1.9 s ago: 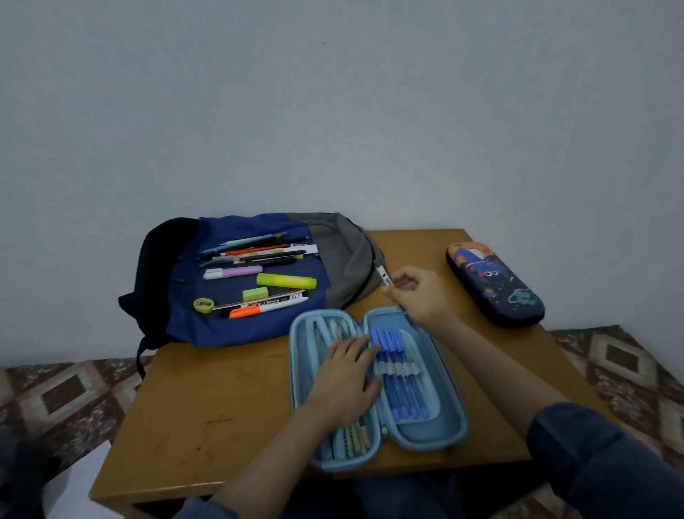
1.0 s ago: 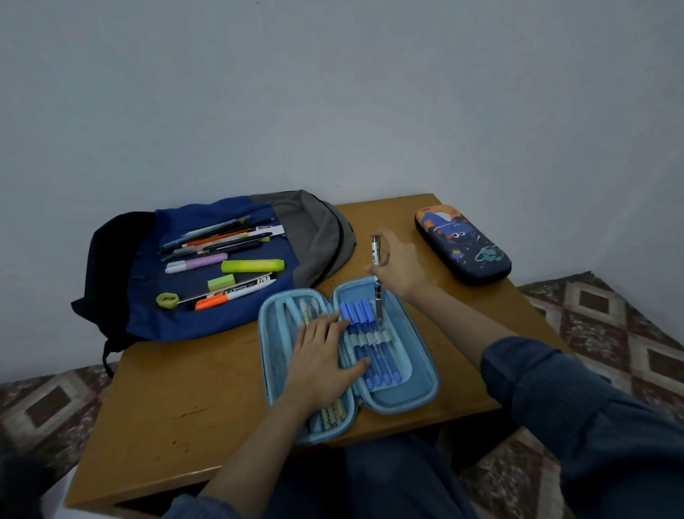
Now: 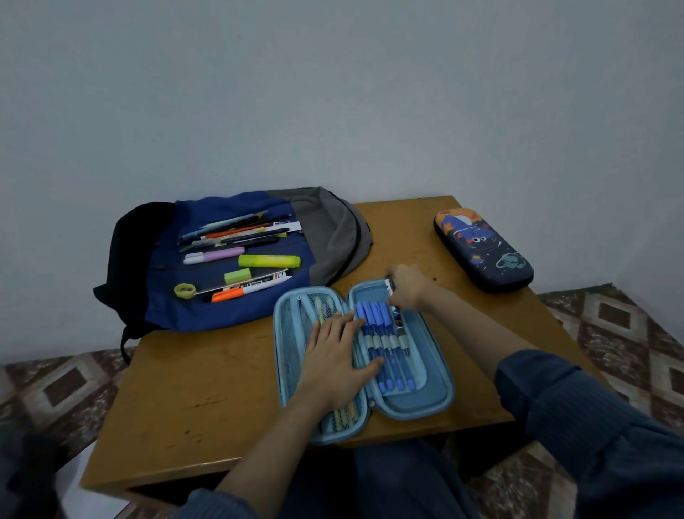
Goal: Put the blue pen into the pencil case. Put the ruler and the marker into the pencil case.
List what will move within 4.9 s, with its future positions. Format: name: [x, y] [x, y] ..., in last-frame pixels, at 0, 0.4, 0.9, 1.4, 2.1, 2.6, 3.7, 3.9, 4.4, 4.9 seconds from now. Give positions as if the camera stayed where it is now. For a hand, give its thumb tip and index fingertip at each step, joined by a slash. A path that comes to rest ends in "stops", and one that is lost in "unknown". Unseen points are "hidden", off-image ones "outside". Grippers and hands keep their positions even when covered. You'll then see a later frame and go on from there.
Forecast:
white and dark blue pen: [397, 315] [398, 321] [403, 338] [401, 344] [389, 346] stops
left hand: [382, 357]/[365, 313] [383, 356]/[365, 313] [382, 356]/[365, 312] [382, 355]/[366, 312] [367, 331]/[357, 307] [222, 334]/[217, 312] [218, 263]/[208, 245] [234, 253]/[222, 238] [256, 262]/[257, 249] [251, 285]/[244, 286]
right hand: [389, 300]/[388, 282] [388, 303]/[387, 285] [397, 319]/[395, 309] [396, 316]/[390, 300] [382, 287]/[381, 290] [339, 288]/[336, 279] [311, 268]/[306, 267] stops

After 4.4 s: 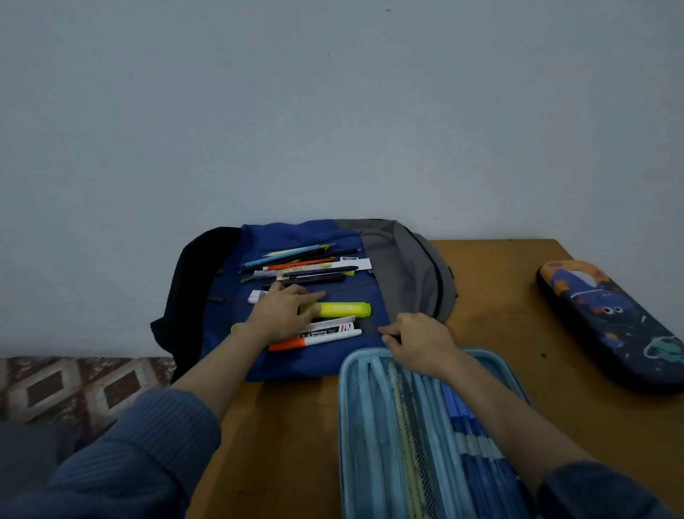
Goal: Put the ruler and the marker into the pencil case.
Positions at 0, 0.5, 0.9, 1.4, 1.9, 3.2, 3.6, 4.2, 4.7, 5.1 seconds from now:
white marker with orange cap: [315, 340] [317, 346] [311, 353] [299, 350] [314, 400] [344, 467] [378, 490] outside outside outside
left hand: [320, 304]/[322, 288] [315, 337]/[306, 335] [291, 352]/[284, 337] [296, 321]/[288, 328] [312, 345]/[304, 350] [324, 367]/[321, 367] [356, 393]/[347, 370] [412, 464]/[399, 481] [394, 447]/[389, 449] [384, 449]/[379, 438]
right hand: [382, 325]/[376, 318] [384, 328]/[377, 322] [392, 345]/[385, 332] [383, 418]/[397, 407] [378, 450]/[401, 433] [410, 425]/[419, 444] [415, 420]/[410, 435] [411, 443]/[390, 416] [394, 436]/[379, 387] [390, 423]/[375, 379]

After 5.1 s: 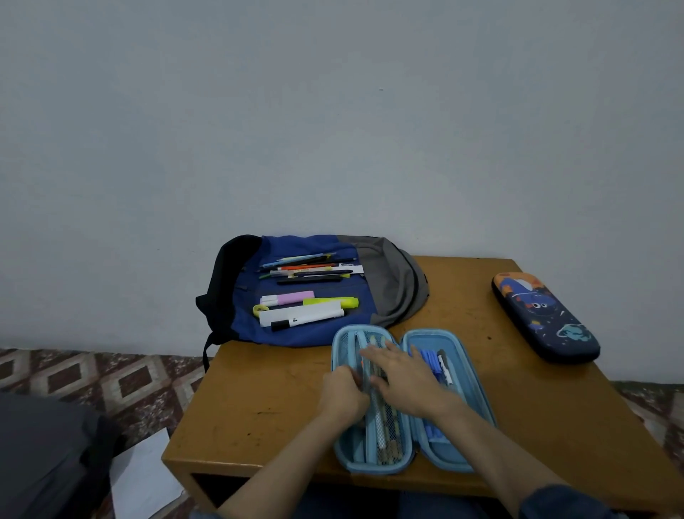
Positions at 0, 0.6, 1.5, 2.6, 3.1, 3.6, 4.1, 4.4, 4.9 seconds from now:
orange and white ruler: [299, 314] [299, 314] [304, 312] [377, 379] [378, 377] [373, 353] [356, 380] [357, 398] [349, 412]
left hand: [364, 389]/[361, 381] [273, 349]/[258, 318] [270, 358]/[255, 328] [359, 390]/[348, 396] [363, 390]/[348, 394] [345, 381]/[344, 394] [344, 377]/[345, 390] [347, 381]/[347, 393] [350, 381]/[353, 374]
right hand: [369, 370]/[360, 342] [355, 333]/[350, 321] [304, 310]/[304, 307] [384, 365]/[384, 370] [389, 365]/[386, 370] [387, 346]/[387, 346] [374, 368]/[368, 372] [364, 376]/[365, 385] [360, 380]/[362, 367]

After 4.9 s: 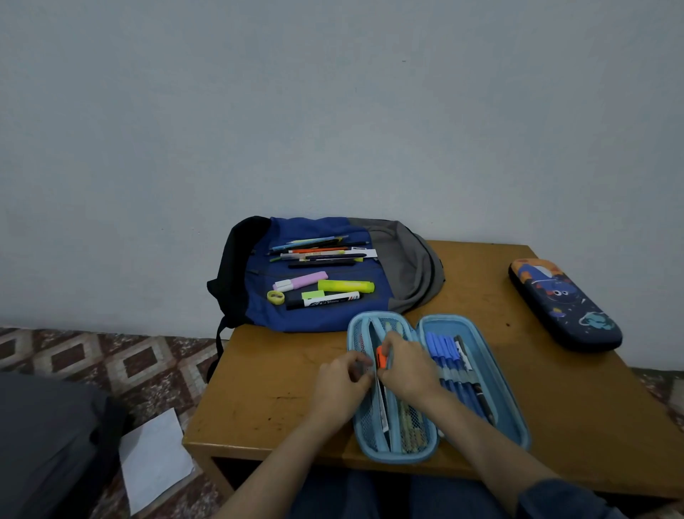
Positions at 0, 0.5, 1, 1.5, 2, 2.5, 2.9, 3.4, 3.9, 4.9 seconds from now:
white marker with orange cap: [384, 364] [389, 376] [395, 388] [400, 399] stops
white marker with black cap: [323, 300] [323, 300] [323, 300] [323, 300] [323, 300] [323, 300] [326, 300] [324, 304] [327, 310] [407, 325]
left hand: [371, 367]/[373, 360] [380, 377]/[381, 360] [376, 382]/[382, 363] [389, 395]/[389, 369] [377, 376]/[379, 365] [318, 319]/[316, 305] [305, 309]/[298, 290] [293, 314]/[283, 295] [287, 347]/[269, 313] [389, 394]/[372, 393]
right hand: [380, 366]/[382, 353] [389, 370]/[401, 365] [384, 367]/[391, 361] [383, 370]/[379, 347] [387, 360]/[380, 340] [387, 354]/[382, 337] [391, 355]/[385, 344] [384, 339]/[380, 335] [327, 315]/[320, 300] [397, 313]/[421, 272]

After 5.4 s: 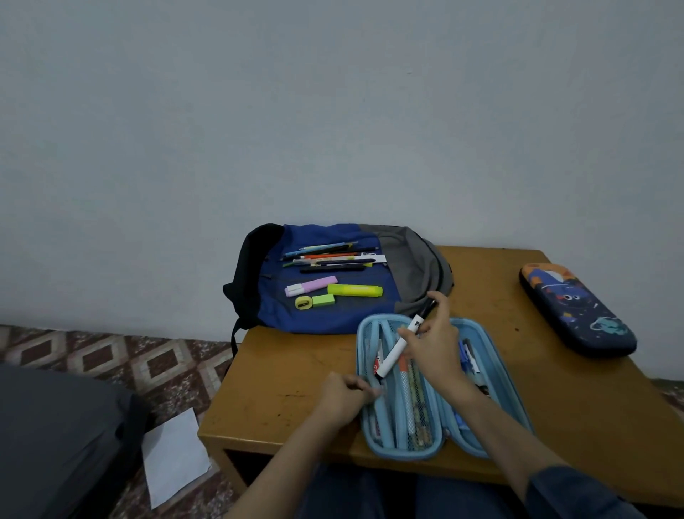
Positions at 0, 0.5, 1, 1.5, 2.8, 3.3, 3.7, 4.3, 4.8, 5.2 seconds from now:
white marker with black cap: [405, 339] [377, 373] [362, 381] stops
yellow highlighter: [355, 290] [355, 290] [355, 290] [355, 290] [355, 290] [374, 278] [412, 318] [383, 365] [381, 380] [380, 374]
left hand: [381, 387]/[376, 395] [370, 383]/[368, 391] [367, 382]/[369, 389] [348, 373]/[356, 378] [325, 338]/[321, 317] [326, 337]/[321, 315] [394, 376]/[374, 339] [367, 375]/[364, 377] [388, 381]/[378, 331] [385, 369]/[379, 327]
right hand: [400, 326]/[422, 292] [374, 363]/[380, 338] [370, 361]/[373, 376] [368, 372]/[372, 372] [360, 288]/[355, 267] [368, 281]/[372, 278] [401, 306]/[404, 305] [380, 348]/[382, 335] [393, 357]/[379, 342] [405, 358]/[383, 342]

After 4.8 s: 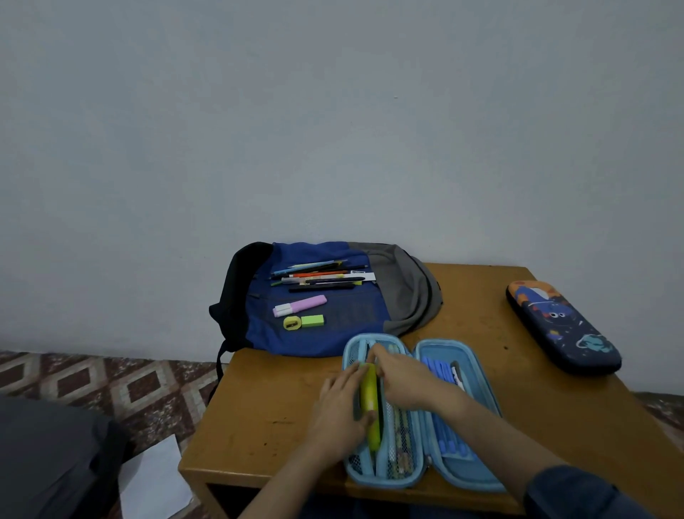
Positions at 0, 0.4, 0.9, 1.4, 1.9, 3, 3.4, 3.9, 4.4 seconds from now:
yellow highlighter: [371, 405] [371, 397] [371, 416] [373, 422] stops
green eraser: [312, 320] [312, 320] [312, 320] [312, 320] [312, 320] [312, 320] [314, 332] [381, 334] [394, 350]
left hand: [378, 405]/[368, 353] [375, 392]/[369, 348] [375, 403]/[377, 383] [366, 387]/[372, 381] [355, 387]/[352, 367] [296, 364]/[286, 336] [296, 364]/[286, 336] [299, 362]/[287, 339] [378, 379]/[363, 379]
right hand: [383, 379]/[369, 363] [395, 380]/[373, 364] [393, 380]/[374, 365] [375, 387]/[379, 358] [371, 375]/[373, 357] [312, 328]/[313, 309] [313, 338]/[317, 327] [380, 330]/[378, 326] [396, 342]/[402, 339]

